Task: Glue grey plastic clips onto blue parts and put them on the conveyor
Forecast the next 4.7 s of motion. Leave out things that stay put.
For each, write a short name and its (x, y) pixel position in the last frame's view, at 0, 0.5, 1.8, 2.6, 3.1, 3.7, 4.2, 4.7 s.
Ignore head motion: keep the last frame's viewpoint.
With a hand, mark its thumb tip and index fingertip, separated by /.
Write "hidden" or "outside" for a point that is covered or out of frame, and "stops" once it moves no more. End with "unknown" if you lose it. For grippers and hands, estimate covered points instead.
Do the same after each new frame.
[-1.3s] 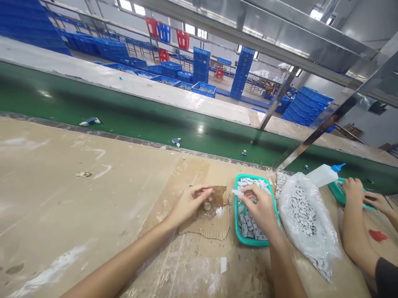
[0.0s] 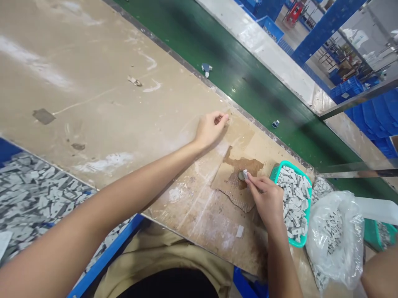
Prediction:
blue plastic part: (276, 123) (276, 123) (260, 102) (238, 141) (256, 174) (258, 179) (260, 181) (259, 183)
grey plastic clip: (246, 174) (238, 173) (264, 172) (269, 179) (294, 177) (280, 177) (277, 178) (274, 181)
left hand: (228, 116)/(229, 123) (229, 118)/(230, 125) (254, 108)/(255, 102) (233, 131)/(238, 133) (251, 182)/(252, 177) (254, 187)/(252, 182) (256, 191)/(254, 184) (255, 194)/(254, 187)
right hand: (248, 180)/(243, 177) (246, 180)/(240, 178) (254, 178)/(244, 174) (256, 179)/(252, 173) (271, 182)/(274, 173) (267, 185)/(265, 176) (265, 185)/(263, 176) (265, 187)/(261, 180)

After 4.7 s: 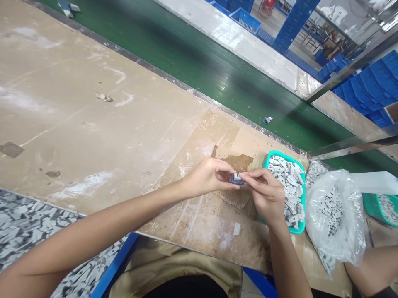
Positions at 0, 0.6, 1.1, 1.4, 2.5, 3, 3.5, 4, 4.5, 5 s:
blue plastic part: (236, 180) (235, 178) (242, 176) (234, 168) (212, 82) outside stops
grey plastic clip: (238, 176) (235, 176) (242, 175) (236, 162) (206, 84) (164, 58) stops
blue plastic part: (268, 120) (268, 120) (268, 120) (268, 120) (268, 120) (260, 93) (274, 170) (256, 175) (222, 134) (208, 138)
grey plastic clip: hidden hidden hidden hidden hidden hidden (281, 167) (265, 173) (242, 168) (228, 171)
left hand: (240, 190)/(239, 183) (237, 182)/(239, 178) (236, 178)/(246, 171) (236, 170)/(232, 161) (208, 84)/(203, 77) (233, 102)/(230, 93) (251, 161)/(258, 158) (261, 178)/(255, 173) (229, 143)/(226, 130) (226, 141)/(228, 136)
right hand: (251, 181)/(241, 175) (252, 185)/(237, 178) (251, 190)/(252, 183) (267, 180)/(269, 168) (271, 173)/(269, 170) (274, 173)/(271, 171) (277, 174)/(279, 174) (262, 179)/(258, 171) (243, 171)/(238, 165) (233, 178)/(229, 176)

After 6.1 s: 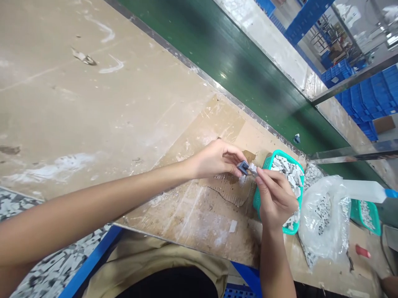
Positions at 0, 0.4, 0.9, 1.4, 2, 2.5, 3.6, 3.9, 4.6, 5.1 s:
blue plastic part: (243, 168) (243, 170) (230, 156) (220, 145) (224, 88) (201, 70) stops
grey plastic clip: (252, 168) (246, 168) (237, 152) (226, 139) (230, 90) (207, 67) stops
blue plastic part: (297, 138) (297, 138) (297, 138) (297, 138) (297, 138) hidden (253, 143) (243, 139) (240, 147) (243, 160)
grey plastic clip: hidden hidden hidden hidden hidden (277, 172) (239, 169) (235, 168) (233, 168) (256, 166)
left hand: (244, 179)/(247, 169) (245, 177)/(249, 171) (245, 159)/(246, 152) (234, 151)/(238, 140) (243, 95)/(238, 87) (270, 115)/(272, 111) (247, 147)/(238, 137) (245, 146)/(237, 139) (245, 152)/(238, 142) (243, 170)/(240, 158)
right hand: (260, 178)/(261, 170) (256, 182)/(251, 171) (266, 178)/(272, 160) (308, 176)/(321, 163) (276, 175)/(273, 171) (277, 173)/(279, 176) (245, 175)/(238, 168) (240, 176)/(233, 171) (238, 176)/(230, 173) (262, 175)/(256, 167)

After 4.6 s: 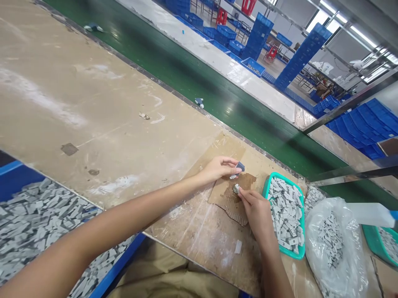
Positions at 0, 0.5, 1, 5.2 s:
blue plastic part: (240, 167) (243, 178) (246, 185) hidden
grey plastic clip: (237, 187) (251, 183) (244, 185) hidden
left hand: (244, 171)/(239, 165) (244, 186)/(242, 178) (244, 192)/(244, 185) unknown
right hand: (241, 193)/(234, 191) (259, 190)/(254, 184) (254, 194)/(248, 184) unknown

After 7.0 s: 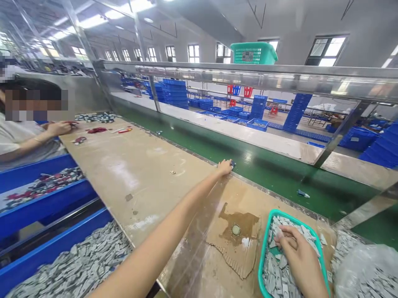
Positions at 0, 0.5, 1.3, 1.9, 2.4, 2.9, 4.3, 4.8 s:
blue plastic part: (233, 164) (207, 153) stops
blue plastic part: (303, 194) (303, 194) (274, 180) (236, 201) (246, 199) (255, 197) (251, 237) (239, 227)
grey plastic clip: (279, 236) (287, 224) (286, 224) (261, 221) (238, 222) (234, 225) (235, 220) (240, 215)
left hand: (234, 167)/(232, 162) (244, 166)/(240, 156) (284, 184)/(283, 180) (235, 199)/(237, 190) (226, 195)/(230, 189) (226, 197)/(230, 195) (232, 230)/(233, 222) (238, 221)/(242, 213)
right hand: (278, 235)/(277, 231) (290, 223)/(287, 219) (280, 229)/(278, 222) (259, 223)/(258, 218) (238, 229)/(238, 224) (236, 232)/(235, 227) (244, 230)/(234, 218) (248, 225)/(241, 210)

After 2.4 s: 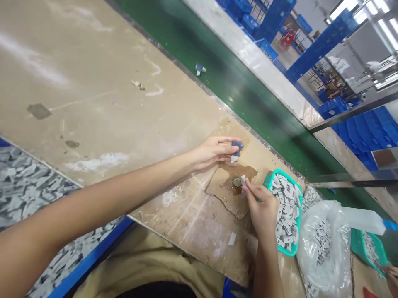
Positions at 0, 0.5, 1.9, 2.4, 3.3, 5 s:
blue plastic part: (237, 147) (249, 149) (242, 185) (233, 177) hidden (254, 111)
grey plastic clip: (244, 180) (237, 180) (246, 181) (253, 177) hidden hidden
left hand: (239, 150)/(241, 142) (242, 155)/(241, 150) (245, 193)/(243, 182) (251, 183)/(251, 173) unknown
right hand: (245, 187)/(243, 181) (240, 188)/(238, 182) (255, 191)/(249, 181) (261, 188)/(257, 173) (268, 204)/(266, 199) (274, 197)/(273, 186)

